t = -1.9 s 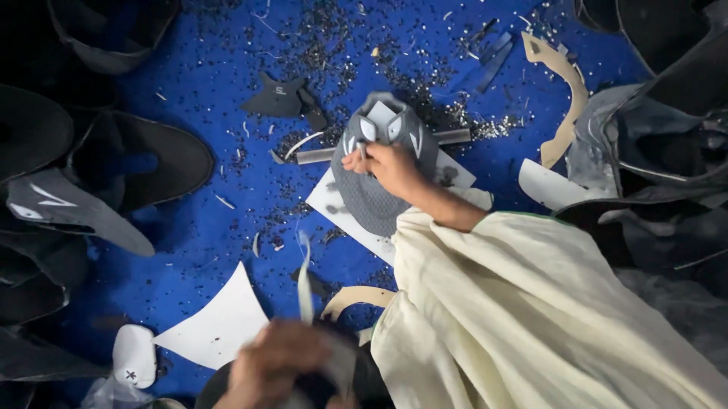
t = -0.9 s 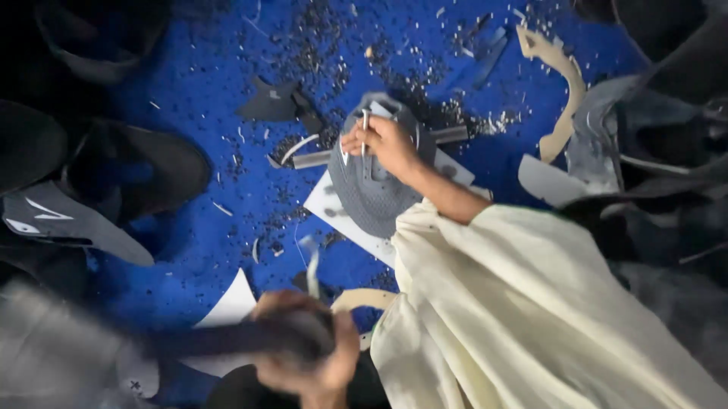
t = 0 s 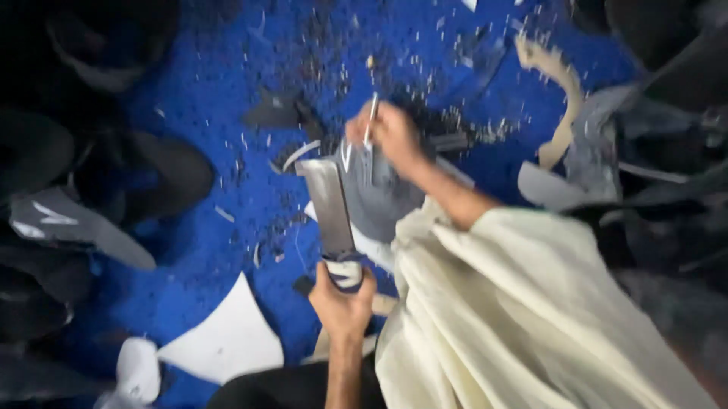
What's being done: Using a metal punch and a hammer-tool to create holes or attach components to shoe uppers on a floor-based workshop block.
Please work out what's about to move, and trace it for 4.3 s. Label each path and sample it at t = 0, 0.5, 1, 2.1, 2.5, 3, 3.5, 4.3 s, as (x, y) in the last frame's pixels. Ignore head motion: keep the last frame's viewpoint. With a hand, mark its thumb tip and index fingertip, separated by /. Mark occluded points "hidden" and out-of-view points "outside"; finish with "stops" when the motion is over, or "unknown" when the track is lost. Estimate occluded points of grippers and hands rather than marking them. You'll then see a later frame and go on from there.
thin metal punch: (371, 118) (419, 129) (464, 139) hidden hidden hidden (400, 157) hidden
flat metal hammer bar with taped handle: (334, 225) (345, 194) (366, 315) (366, 315) (366, 315) (363, 303) (361, 294) (382, 245)
gray shoe upper with white markings: hidden hidden hidden (379, 201) (375, 62) (382, 163) (389, 188) (389, 188)
left hand: (370, 265)/(349, 260) (360, 240)/(336, 229) (328, 236)/(302, 226) (349, 209)/(337, 193) (332, 103)/(340, 79) (382, 241)/(388, 208) (372, 339)/(338, 299) (374, 286)/(358, 281)
right hand: (365, 123)/(360, 129) (359, 143)/(351, 136) (456, 147)/(448, 135) (396, 220)/(403, 203) (406, 81)/(386, 46) (434, 206)/(407, 181) (394, 160)/(393, 160) (398, 186)/(380, 178)

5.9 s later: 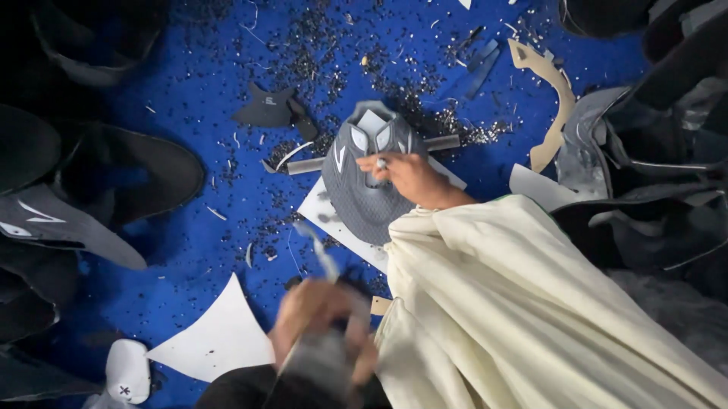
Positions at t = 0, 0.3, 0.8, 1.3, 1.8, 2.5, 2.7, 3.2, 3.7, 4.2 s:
thin metal punch: (381, 166) (389, 121) (383, 119) (377, 117) (372, 115) (351, 144) (351, 158) (354, 135) (357, 120) (359, 119)
flat metal hammer bar with taped handle: (313, 369) (330, 234) (364, 207) (361, 204) (297, 358) (205, 321) (277, 401) (268, 372) (196, 325) (226, 267)
left hand: (361, 311)/(338, 294) (367, 281)/(344, 277) (379, 263)/(352, 244) (371, 262)/(350, 258) (352, 312)/(291, 326) (341, 334)/(308, 329) (328, 354)/(288, 355) (339, 316)/(313, 319) (348, 304)/(281, 302) (351, 294)/(311, 293)
right hand: (381, 165)/(374, 166) (386, 116)/(376, 124) (376, 162)/(363, 156) (373, 155)/(360, 147) (372, 117)/(361, 115) (344, 151)/(340, 151) (348, 164)/(347, 166) (346, 140)/(344, 143) (348, 125)/(346, 125) (349, 120)/(350, 125)

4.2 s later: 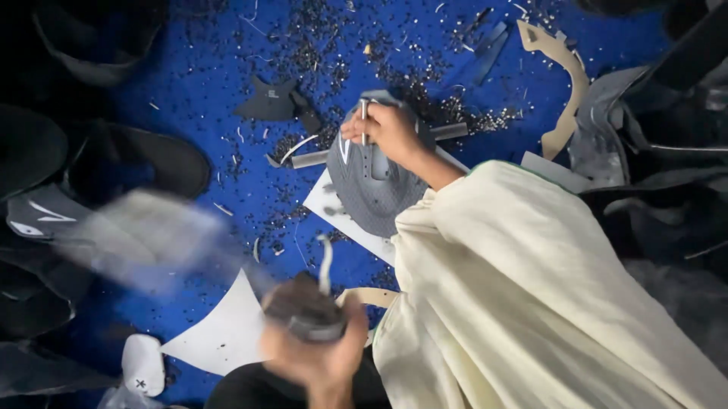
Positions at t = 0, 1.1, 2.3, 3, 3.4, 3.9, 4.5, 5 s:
thin metal punch: (364, 119) (421, 91) hidden hidden hidden (393, 146) (389, 180) (392, 135)
flat metal hammer bar with taped handle: (227, 273) (339, 268) (360, 305) (360, 305) (358, 304) (356, 303) (362, 261) (280, 378)
gray shoe upper with white markings: (635, 119) (635, 119) (421, 115) (373, 133) (378, 167) stops
left hand: (356, 296)/(316, 296) (368, 316)/(337, 308) (333, 227)/(317, 199) (342, 176)/(346, 146) (383, 249)/(390, 217) (370, 352)/(332, 313) (388, 265)/(366, 259) (349, 324)/(292, 314)
right hand: (355, 121)/(355, 126) (432, 72)/(419, 77) (455, 217)/(440, 207) (408, 103)/(382, 97) (434, 191)/(410, 173) (384, 153)/(382, 151) (392, 179)/(374, 170) (387, 144)/(384, 150)

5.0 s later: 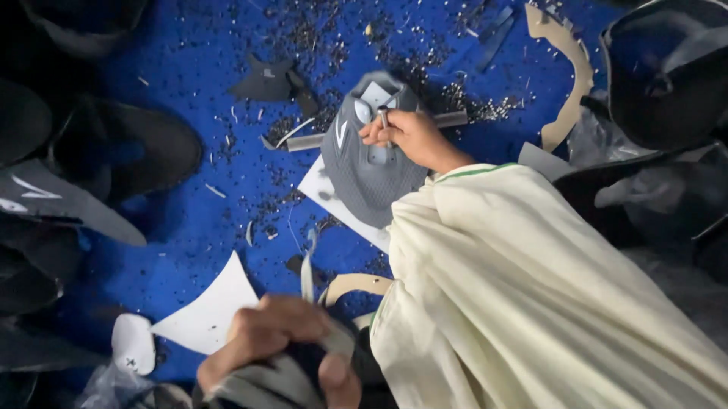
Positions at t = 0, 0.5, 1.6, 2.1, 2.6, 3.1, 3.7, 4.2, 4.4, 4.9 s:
thin metal punch: (386, 126) (383, 113) (389, 97) (382, 109) (359, 146) (363, 131) (365, 108) (367, 90) (367, 82) (396, 90)
flat metal hammer bar with taped handle: (267, 386) (189, 321) (270, 363) (322, 231) (301, 365) (283, 357) (347, 200) (350, 195) (288, 215) (341, 235)
left hand: (341, 325)/(280, 314) (357, 292)/(311, 276) (354, 284)/(308, 277) (364, 273)/(337, 267) (321, 295)/(296, 287) (354, 276)/(327, 276) (367, 247)/(344, 241) (364, 243)/(344, 239) (353, 256)/(321, 260) (364, 281)/(336, 261)
right hand: (381, 136)/(377, 142) (376, 117)/(367, 121) (382, 101)/(379, 104) (376, 101)/(371, 104) (354, 152)/(346, 152) (358, 133)/(352, 136) (357, 143)/(349, 142) (355, 137)/(347, 135) (363, 83)/(358, 90) (395, 85)/(389, 90)

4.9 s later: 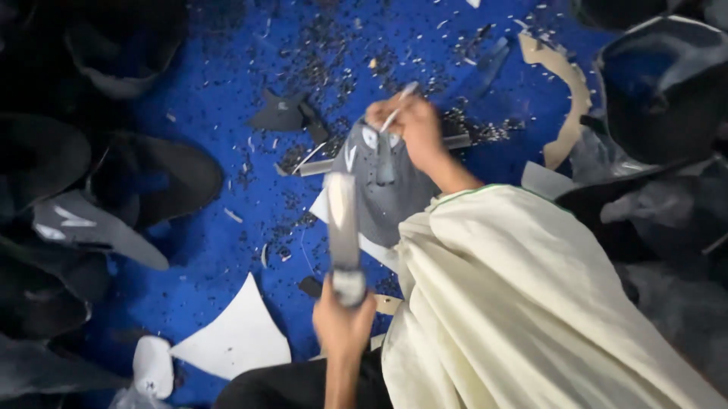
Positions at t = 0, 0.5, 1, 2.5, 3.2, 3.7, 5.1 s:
thin metal punch: (397, 108) (514, 127) hidden (456, 182) hidden hidden hidden
flat metal hammer bar with taped handle: (345, 241) (359, 308) stops
gray shoe upper with white markings: (662, 89) (662, 89) (520, 84) (384, 144) (382, 142) (377, 148) (378, 142)
left hand: (371, 290)/(344, 271) (349, 168)/(324, 161) (365, 233)/(323, 208) (361, 196)/(383, 165) (364, 200)/(389, 164) (369, 205)/(383, 164) (380, 209)/(385, 163)
right hand: (396, 103)/(391, 108) (506, 126)/(501, 120) (559, 94)/(550, 84) (438, 194)/(413, 175) outside/(703, 205) (486, 247)/(468, 235) (452, 143)/(433, 121)

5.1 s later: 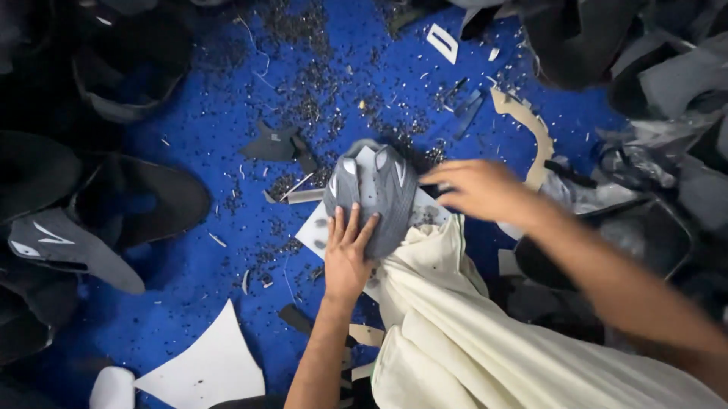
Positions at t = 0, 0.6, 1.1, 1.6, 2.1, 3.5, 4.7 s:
thin metal punch: hidden hidden (406, 189) (381, 190) (381, 222) (378, 192) hidden
flat metal hammer bar with taped handle: (347, 364) (347, 364) (343, 339) (343, 347) (327, 372) (351, 298) (360, 231)
gray shoe upper with white markings: (371, 199) (372, 213) stops
left hand: (371, 261)/(377, 217) (359, 266)/(374, 247) (367, 319)/(360, 290) (379, 399)/(335, 357) (380, 318)/(362, 317) (381, 289)/(355, 273) (381, 284)/(354, 275)
right hand: (439, 202)/(422, 181) (415, 255)/(391, 233) (397, 200)/(391, 198) (376, 195)/(372, 196) (378, 225)/(366, 218) (381, 192)/(372, 192) (377, 170)/(370, 169)

